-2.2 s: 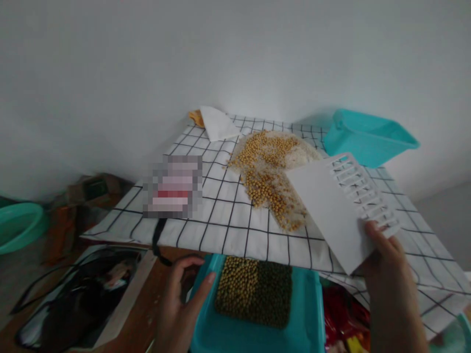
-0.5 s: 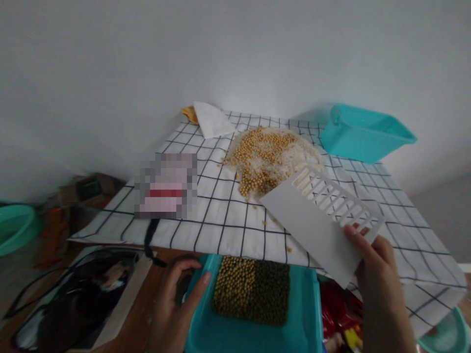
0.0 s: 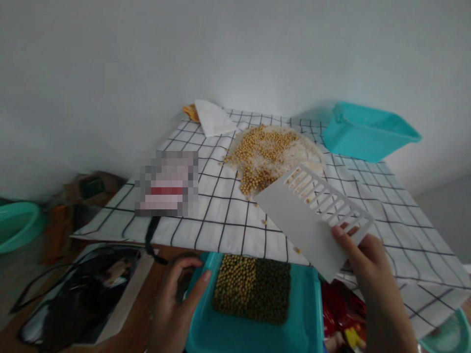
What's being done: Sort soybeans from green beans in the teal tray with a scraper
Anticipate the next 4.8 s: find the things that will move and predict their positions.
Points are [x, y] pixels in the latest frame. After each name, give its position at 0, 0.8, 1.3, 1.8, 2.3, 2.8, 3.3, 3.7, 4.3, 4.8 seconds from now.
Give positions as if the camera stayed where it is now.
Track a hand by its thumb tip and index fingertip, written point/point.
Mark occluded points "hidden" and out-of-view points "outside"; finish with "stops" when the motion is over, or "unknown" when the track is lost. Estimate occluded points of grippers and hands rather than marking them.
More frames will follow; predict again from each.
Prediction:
white slotted plastic scraper: [313, 217] [300, 220] [329, 204] [311, 214] [315, 215] [318, 212] [314, 210] [308, 211] [309, 207] [319, 206]
right hand: [332, 229]/[338, 254] [323, 232]/[323, 253] [355, 219]/[346, 225] [329, 224]/[329, 241] [332, 224]/[334, 244] [337, 222]/[341, 244] [331, 219]/[332, 239] [324, 221]/[327, 244] [325, 214]/[329, 234] [337, 212]/[335, 221]

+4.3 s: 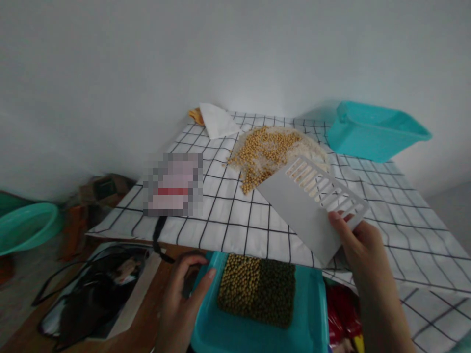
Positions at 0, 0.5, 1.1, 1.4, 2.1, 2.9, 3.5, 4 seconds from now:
white slotted plastic scraper: [313, 206] [324, 205] [324, 199] [336, 196] [322, 202] [317, 208] [320, 205] [316, 209]
right hand: [329, 212]/[333, 233] [342, 211]/[340, 221] [339, 213]/[342, 231] [354, 211]/[349, 220] [341, 214]/[339, 228] [337, 220]/[341, 237] [341, 220]/[341, 236] [337, 222]/[340, 238]

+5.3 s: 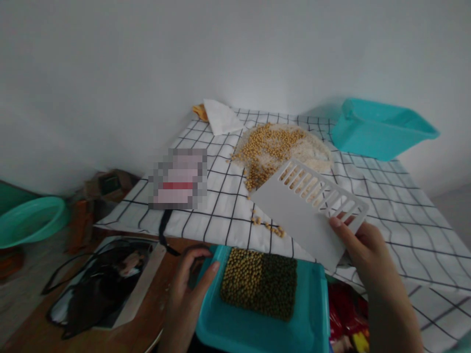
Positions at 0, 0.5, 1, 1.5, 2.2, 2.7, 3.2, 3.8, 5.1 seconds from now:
white slotted plastic scraper: [310, 211] [306, 207] [304, 214] [303, 218] [312, 231] [330, 206] [354, 191] [334, 197] [322, 200]
left hand: [213, 259]/[208, 257] [215, 260]/[210, 257] [215, 260]/[209, 257] [214, 259]/[209, 256] [190, 192]/[166, 160] [210, 268]/[218, 252] [212, 263]/[222, 253] [213, 256]/[223, 254] [214, 251]/[223, 251]
right hand: [329, 220]/[332, 241] [324, 220]/[328, 238] [324, 226]/[328, 247] [327, 230]/[334, 255] [332, 232]/[333, 250] [350, 213]/[347, 227] [365, 210]/[360, 209] [344, 209]/[344, 223] [338, 218]/[340, 232]

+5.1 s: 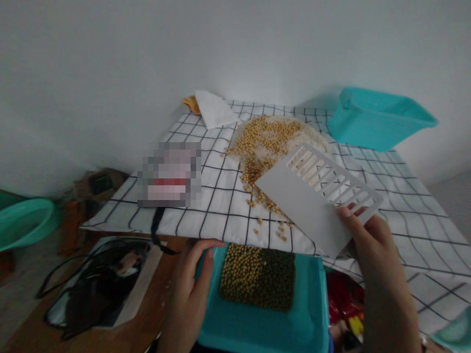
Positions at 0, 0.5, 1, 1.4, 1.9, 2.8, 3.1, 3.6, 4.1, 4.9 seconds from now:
white slotted plastic scraper: [319, 195] [315, 201] [314, 204] [315, 203] [313, 206] [310, 208] [307, 212] [329, 198] [315, 210] [317, 201]
right hand: [336, 212]/[338, 226] [334, 216]/[333, 227] [332, 217]/[332, 231] [335, 215]/[334, 227] [332, 218]/[330, 229] [329, 219]/[323, 227] [331, 223]/[326, 228] [357, 208]/[346, 207] [339, 214]/[336, 213] [337, 208]/[337, 224]

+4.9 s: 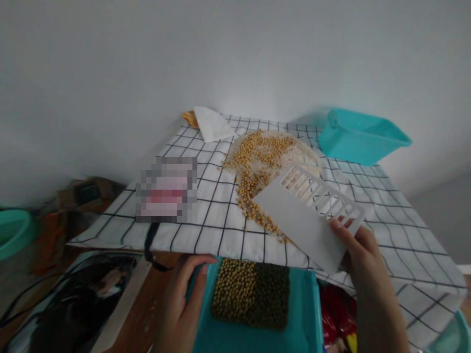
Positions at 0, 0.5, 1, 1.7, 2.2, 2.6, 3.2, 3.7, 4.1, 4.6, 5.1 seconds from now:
white slotted plastic scraper: [310, 215] [308, 218] [306, 225] [311, 228] stops
left hand: [205, 268]/[211, 268] [205, 268]/[212, 266] [204, 268]/[211, 268] [202, 280]/[221, 267] [202, 283]/[222, 268] [203, 282]/[222, 270] [202, 279]/[221, 270] stops
right hand: [329, 222]/[329, 237] [329, 225]/[325, 238] [327, 229]/[325, 239] [328, 234]/[331, 243] [327, 234]/[328, 240] unknown

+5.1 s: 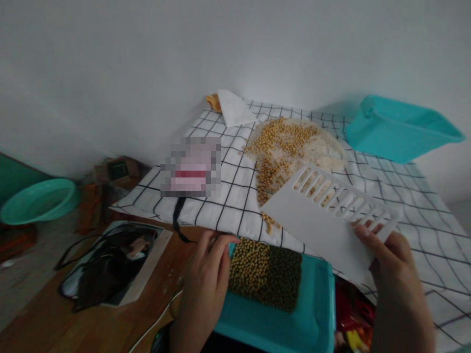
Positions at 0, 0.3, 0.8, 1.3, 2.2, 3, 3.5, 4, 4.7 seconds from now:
white slotted plastic scraper: [330, 219] [328, 222] [327, 224] [339, 217] [336, 210] [329, 210] [331, 213] [326, 215] [320, 211]
right hand: [353, 230]/[349, 242] [352, 230]/[348, 241] [352, 231]/[344, 238] [365, 228]/[357, 231] [357, 218]/[358, 234] [349, 218]/[353, 239] [353, 221]/[352, 236] [348, 222]/[347, 241] [340, 222]/[337, 238]

